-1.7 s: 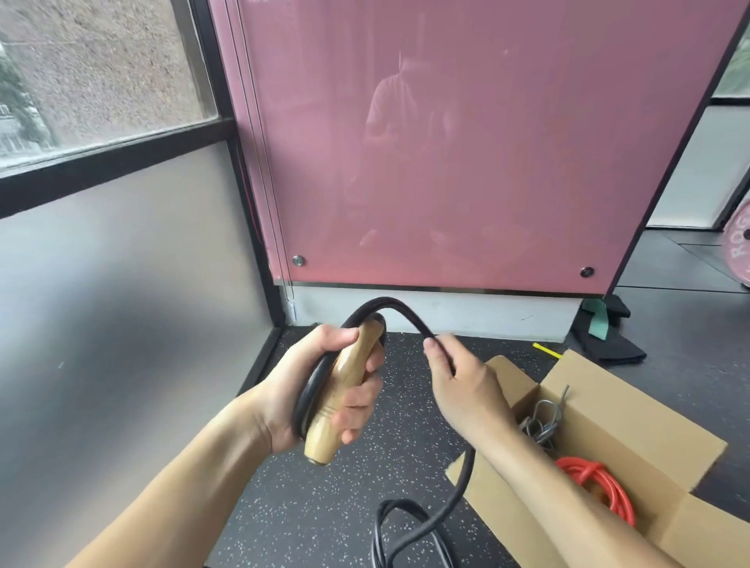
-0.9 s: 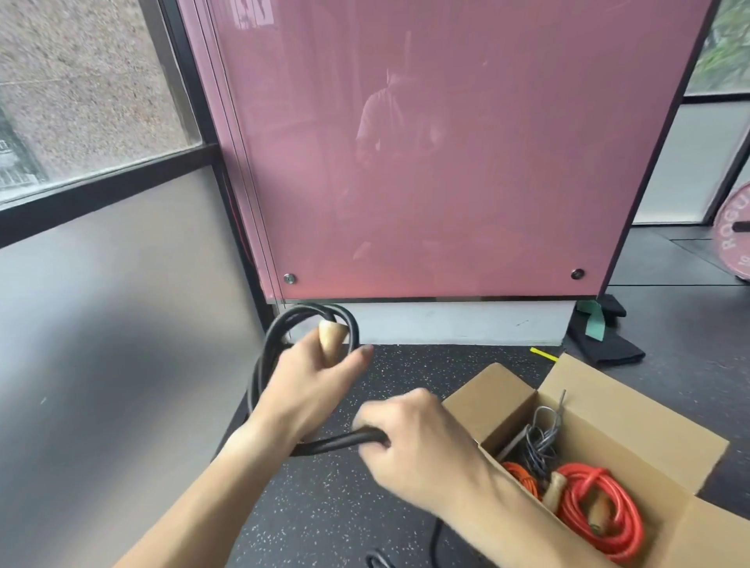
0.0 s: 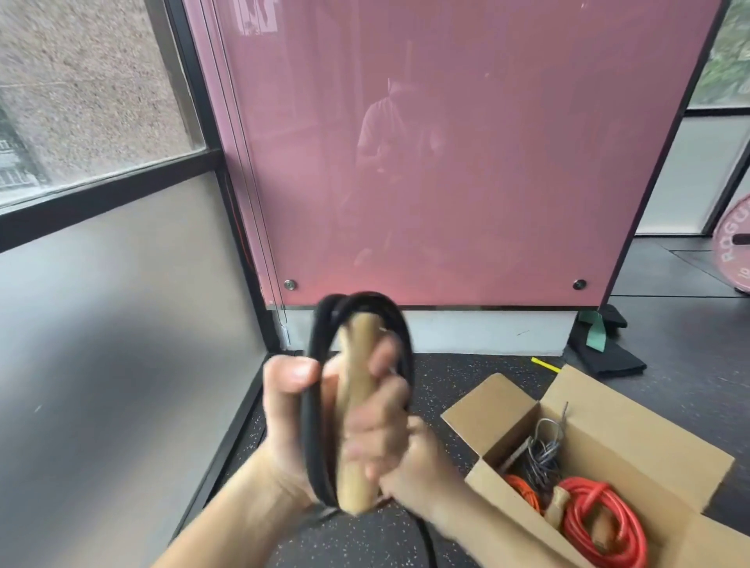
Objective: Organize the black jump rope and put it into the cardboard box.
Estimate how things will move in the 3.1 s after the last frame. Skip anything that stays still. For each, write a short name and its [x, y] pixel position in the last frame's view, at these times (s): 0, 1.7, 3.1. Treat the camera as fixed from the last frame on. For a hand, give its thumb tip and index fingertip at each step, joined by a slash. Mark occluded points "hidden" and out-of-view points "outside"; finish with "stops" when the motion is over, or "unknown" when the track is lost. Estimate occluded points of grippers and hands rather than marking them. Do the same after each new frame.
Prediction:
black jump rope with wooden handles: [355, 398] [254, 351] [336, 444]
left hand: [330, 366]/[373, 368] [208, 305]/[253, 301] [355, 438]/[380, 451]
right hand: [358, 484]/[353, 480] [353, 456]/[377, 454] [473, 402]/[476, 399]

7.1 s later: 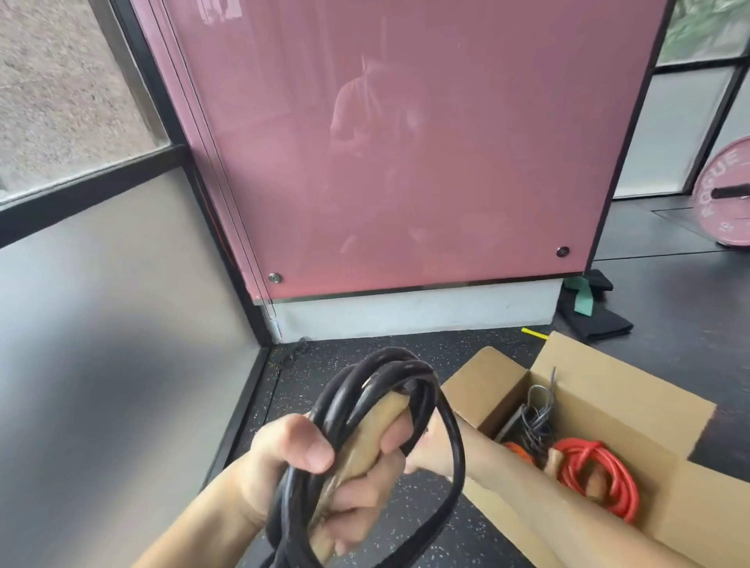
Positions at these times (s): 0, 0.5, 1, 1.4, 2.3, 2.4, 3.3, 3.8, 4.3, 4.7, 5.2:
black jump rope with wooden handles: hidden hidden [251, 380] [283, 386] [239, 346] [159, 346] [300, 380] [351, 421] [347, 465] [347, 452] [337, 446]

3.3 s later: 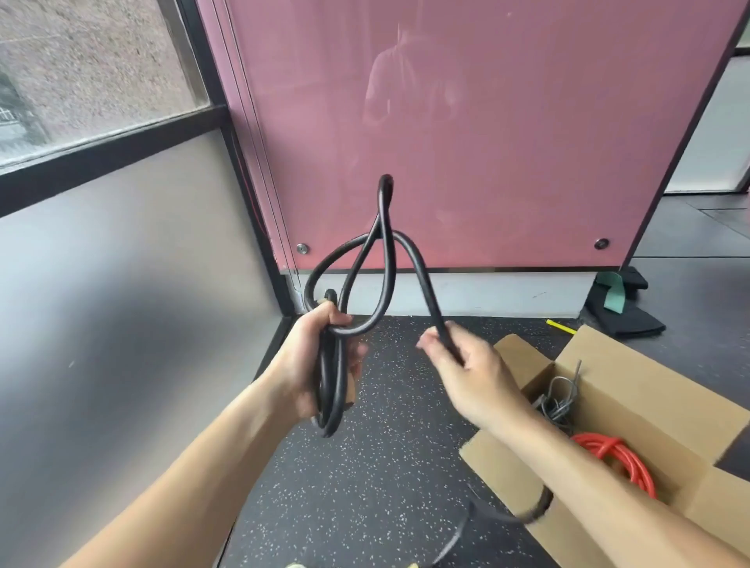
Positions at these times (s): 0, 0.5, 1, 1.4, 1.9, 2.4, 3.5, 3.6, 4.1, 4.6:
black jump rope with wooden handles: [337, 345] [388, 389] [382, 430] [384, 418] [372, 411] [431, 402] [358, 380] [367, 387] [255, 331] [363, 410]
left hand: [353, 325]/[360, 334] [416, 381]/[398, 391] [438, 377]/[414, 421] [423, 414]/[410, 397] [387, 482]/[373, 443] [449, 457]/[454, 413] [366, 340]/[378, 315] [380, 347]/[397, 320] [363, 325]/[317, 337] [424, 357]/[404, 391]
right hand: [430, 334]/[422, 341] [465, 306]/[482, 270] [524, 259]/[528, 277] [506, 302]/[503, 263] [413, 332]/[441, 355] [425, 346]/[441, 367] [374, 378]/[366, 360] [372, 397]/[362, 368] [357, 482]/[381, 486] [460, 320]/[455, 314]

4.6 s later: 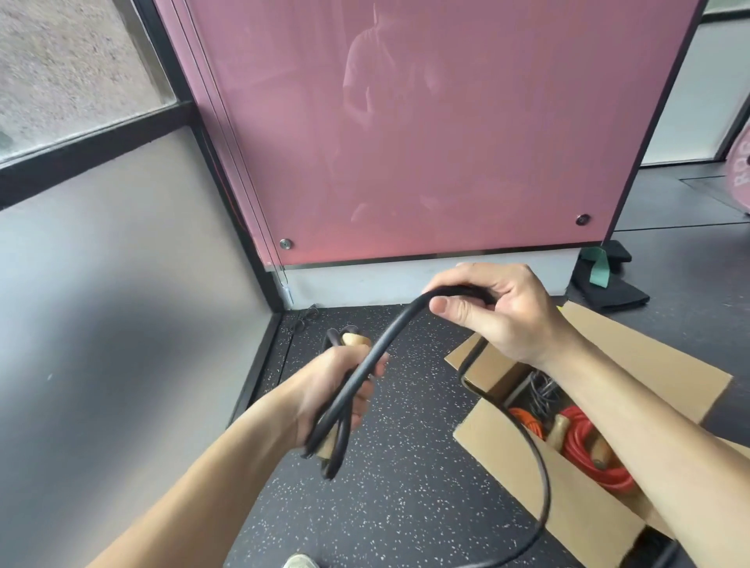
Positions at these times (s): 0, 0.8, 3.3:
black jump rope with wooden handles: [342, 401] [322, 327] [381, 373]
left hand: [400, 343]/[384, 379] [322, 263]/[307, 281] [383, 343]/[440, 341]
right hand: [433, 304]/[428, 298] [352, 383]/[360, 446] [394, 405]/[408, 398]

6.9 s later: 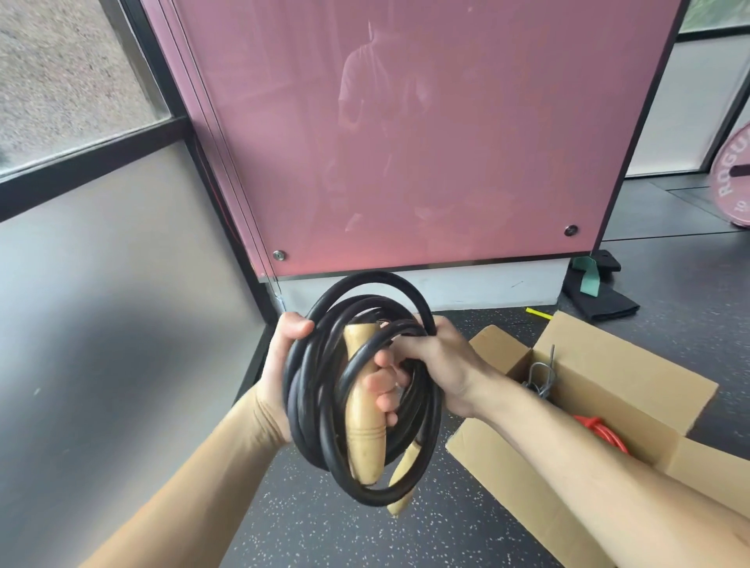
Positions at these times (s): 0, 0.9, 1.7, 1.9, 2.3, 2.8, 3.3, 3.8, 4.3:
black jump rope with wooden handles: [363, 392] [377, 358] [383, 377] [387, 380] [377, 345] [372, 346] [344, 331] [323, 345] [391, 374]
left hand: [333, 328]/[389, 365] [361, 347]/[349, 319] [367, 369]/[364, 340] [366, 370]/[366, 343] [372, 333]/[348, 311] [375, 338]/[338, 311] [340, 318]/[304, 295] [301, 334]/[291, 311] [367, 362]/[364, 341]
right hand: [381, 354]/[381, 363] [422, 293]/[401, 333] [434, 291]/[415, 350] [428, 292]/[403, 355] [443, 276]/[369, 342] [378, 372]/[386, 339] [402, 364]/[386, 296] [487, 306]/[498, 286] [439, 311]/[426, 337]

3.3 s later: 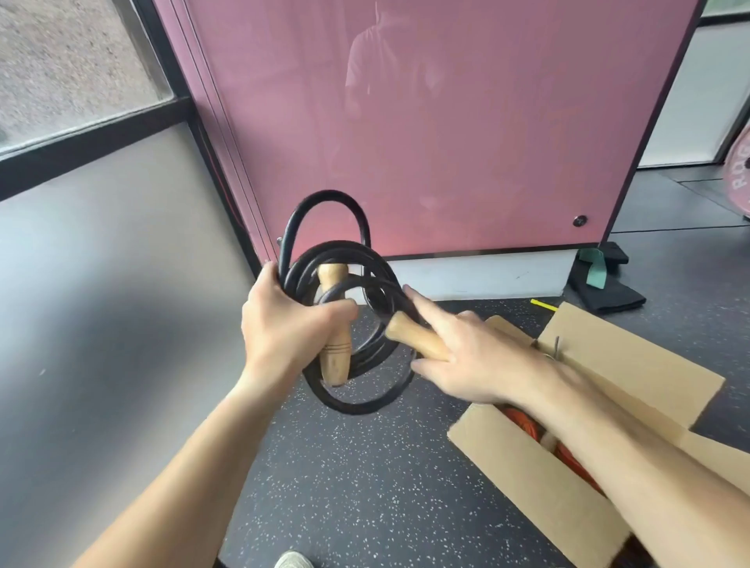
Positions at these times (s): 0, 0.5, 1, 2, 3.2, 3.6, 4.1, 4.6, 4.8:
black jump rope with wooden handles: [349, 316] [328, 330] [396, 360] [372, 335] [368, 317] [403, 344] [551, 351] [584, 392] [592, 418]
left hand: [345, 303]/[308, 280] [306, 318]/[296, 295] [373, 348]/[369, 327] [366, 308]/[337, 302] [362, 302]/[340, 304] [398, 331]/[366, 322] [558, 332]/[505, 315] [590, 382]/[557, 378] [593, 420]/[554, 415]
right hand: [407, 350]/[393, 282] [495, 293]/[506, 273] [446, 298]/[433, 324] [370, 372]/[366, 352] [417, 348]/[436, 351] [404, 333]/[460, 298] [580, 322]/[586, 315] [609, 376]/[610, 379] [608, 401]/[611, 399]

